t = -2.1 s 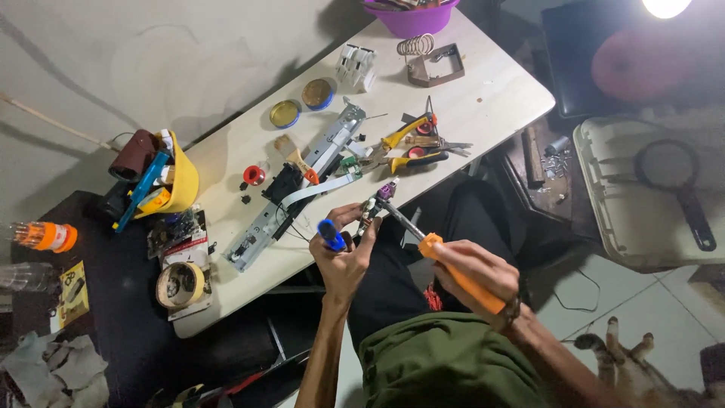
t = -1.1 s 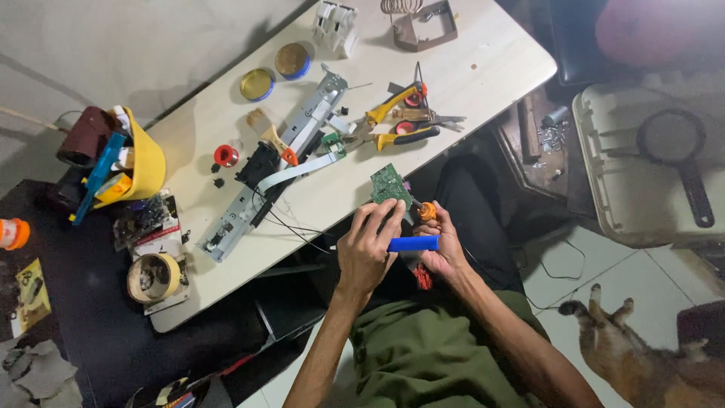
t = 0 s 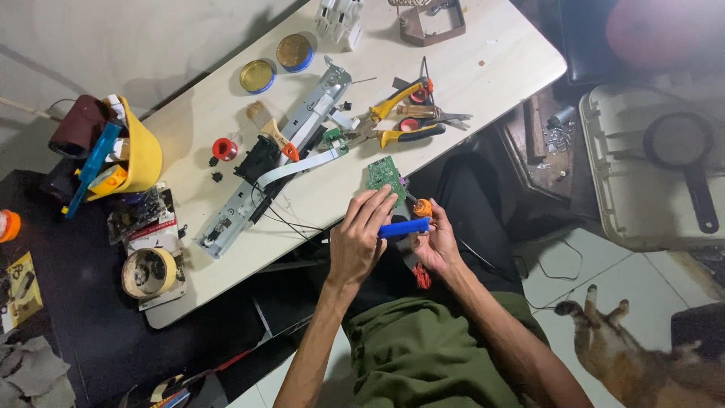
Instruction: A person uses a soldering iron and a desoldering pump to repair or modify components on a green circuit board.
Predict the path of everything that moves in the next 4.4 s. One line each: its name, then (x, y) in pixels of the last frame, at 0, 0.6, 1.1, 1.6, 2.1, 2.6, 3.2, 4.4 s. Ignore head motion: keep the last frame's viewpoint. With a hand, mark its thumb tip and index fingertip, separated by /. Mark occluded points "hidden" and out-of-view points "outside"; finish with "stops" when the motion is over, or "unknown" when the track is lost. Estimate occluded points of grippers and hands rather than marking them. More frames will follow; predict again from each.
orange soldering iron: (423, 209) (422, 207) (421, 206) (423, 206) (428, 197) (410, 216) (422, 205) (418, 210)
blue desoldering pump: (387, 231) (384, 224) (380, 224) (383, 223) (360, 205) (326, 196) (328, 203) (327, 210)
green circuit board: (385, 181) (384, 178) (383, 176) (382, 177) (370, 172) (362, 173) (357, 180) (358, 184)
left hand: (389, 211)/(395, 196) (385, 207)/(393, 186) (390, 206)/(391, 187) (385, 208)/(394, 189) (361, 191)/(357, 167) (357, 197)/(347, 184) (351, 205)/(343, 190) (350, 209)/(348, 204)
right hand: (430, 202)/(425, 213) (430, 201)/(421, 208) (429, 200)/(423, 210) (436, 200)/(422, 205) (445, 200)/(434, 183) (407, 233)/(411, 207) (424, 214)/(418, 192) (419, 218)/(416, 197)

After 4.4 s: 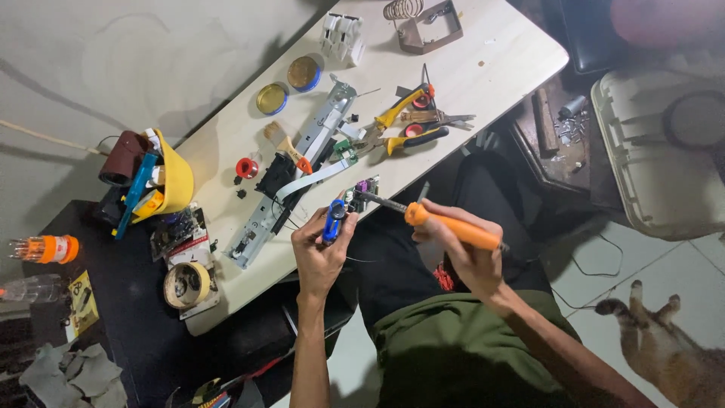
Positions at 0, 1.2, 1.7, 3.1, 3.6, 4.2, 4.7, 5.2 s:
orange soldering iron: (420, 215) (444, 211) (443, 216) (505, 202) (473, 208) (458, 212) stops
blue desoldering pump: (334, 221) (393, 244) (405, 255) (399, 238) stops
green circuit board: (362, 195) (391, 191) (396, 196) (386, 185) stops
left hand: (356, 219)/(354, 214) (394, 222)/(400, 211) (388, 236)/(416, 216) (390, 215)/(404, 209) stops
right hand: (422, 224)/(418, 203) (460, 201)/(447, 211) (450, 205)/(441, 216) (517, 199)/(505, 189) (479, 213)/(478, 200) (464, 221)/(466, 205) (459, 222)/(463, 207) (463, 225)/(465, 213)

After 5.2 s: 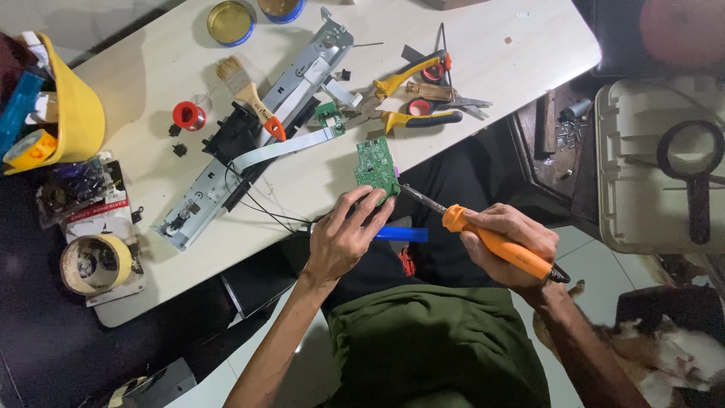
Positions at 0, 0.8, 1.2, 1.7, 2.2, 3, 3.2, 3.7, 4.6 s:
orange soldering iron: (460, 220) (458, 220) (458, 221) (458, 219) (458, 219) (457, 220) (457, 216) (452, 204) (433, 159)
blue desoldering pump: (383, 233) (383, 233) (382, 234) (382, 233) (382, 233) (382, 233) (381, 232) (376, 231) (370, 226)
left hand: (381, 206)/(392, 202) (379, 205)/(391, 203) (378, 205)/(390, 202) (377, 206)/(390, 202) (382, 208)/(390, 203) (379, 206)/(391, 202) (378, 205)/(390, 200) (371, 199)/(385, 194) (364, 205)/(388, 190)
right hand: (465, 233)/(470, 219) (463, 237)/(467, 221) (465, 232)/(466, 218) (463, 231)/(468, 217) (463, 232)/(468, 217) (462, 234)/(468, 219) (460, 232)/(466, 217) (458, 216)/(458, 201) (419, 164)/(423, 152)

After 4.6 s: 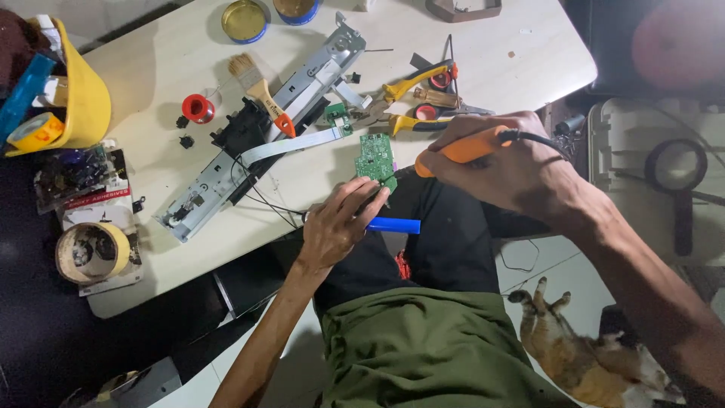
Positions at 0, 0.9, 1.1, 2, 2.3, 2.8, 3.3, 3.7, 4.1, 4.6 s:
orange soldering iron: (444, 158) (434, 168) (433, 165) (433, 169) (431, 149) (434, 160) (449, 170) (441, 175) (462, 165) (519, 181)
left hand: (370, 202)/(394, 188) (374, 197)/(385, 191) (372, 195)/(385, 190) (370, 196)/(386, 189) (370, 195)/(386, 189) (363, 194)/(385, 191) (373, 199)/(384, 191) (380, 203)/(385, 192) (372, 195)/(387, 189) (389, 204)/(386, 180)
right hand: (430, 161)/(434, 151) (418, 179)/(409, 173) (419, 179)/(412, 171) (425, 185)/(408, 171) (402, 169)/(424, 170) (410, 177)/(407, 170) (436, 178)/(439, 168) (434, 183)/(433, 174) (463, 175)/(460, 156) (533, 189)/(528, 171)

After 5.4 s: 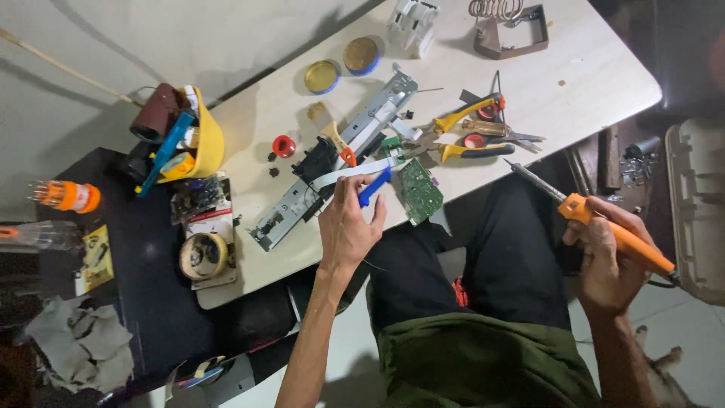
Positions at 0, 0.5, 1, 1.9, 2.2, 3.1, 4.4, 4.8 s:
orange soldering iron: (580, 211) (580, 211) (577, 208) (575, 213) (576, 214) (565, 216) (496, 232) (484, 239)
blue desoldering pump: (368, 194) (334, 216) (303, 238) (297, 230) stops
green circuit board: (418, 190) (418, 190) (418, 190) (418, 190) (418, 190) (428, 197) (399, 188) (398, 190)
left hand: (381, 196)/(369, 185) (334, 227)/(332, 201) (303, 251)/(298, 228) (338, 235)/(317, 221) (428, 231)/(387, 193) (417, 200)/(407, 196) (407, 190)/(391, 187) (410, 197)/(386, 185)
right hand: (601, 218)/(594, 201) (601, 223)/(594, 201) (598, 217)/(589, 199) (593, 223)/(588, 204) (594, 221)/(589, 206) (582, 225)/(574, 208) (499, 245)/(500, 225) (485, 254)/(485, 234)

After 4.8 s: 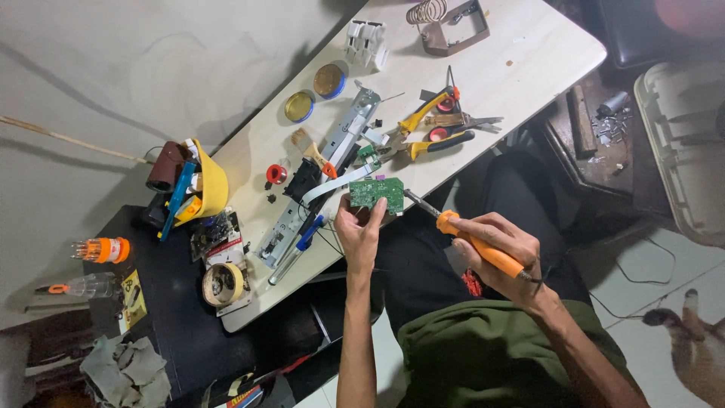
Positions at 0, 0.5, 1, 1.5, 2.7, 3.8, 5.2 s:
orange soldering iron: (453, 224) (447, 229) (455, 225) (469, 219) (475, 215) (461, 220) (454, 219)
green circuit board: (377, 195) (378, 198) (372, 185) (346, 173) (324, 150) (389, 193) (392, 191)
left hand: (388, 199)/(367, 193) (387, 199)/(368, 194) (376, 187)/(362, 182) (350, 177)/(336, 167) (326, 156)/(317, 156) (391, 195)/(373, 194) (400, 190)/(387, 194)
right hand: (458, 239)/(453, 220) (453, 244)/(449, 227) (461, 241)/(460, 221) (475, 238)/(478, 219) (482, 236)/(484, 213) (464, 234)/(464, 219) (458, 235)/(458, 220)

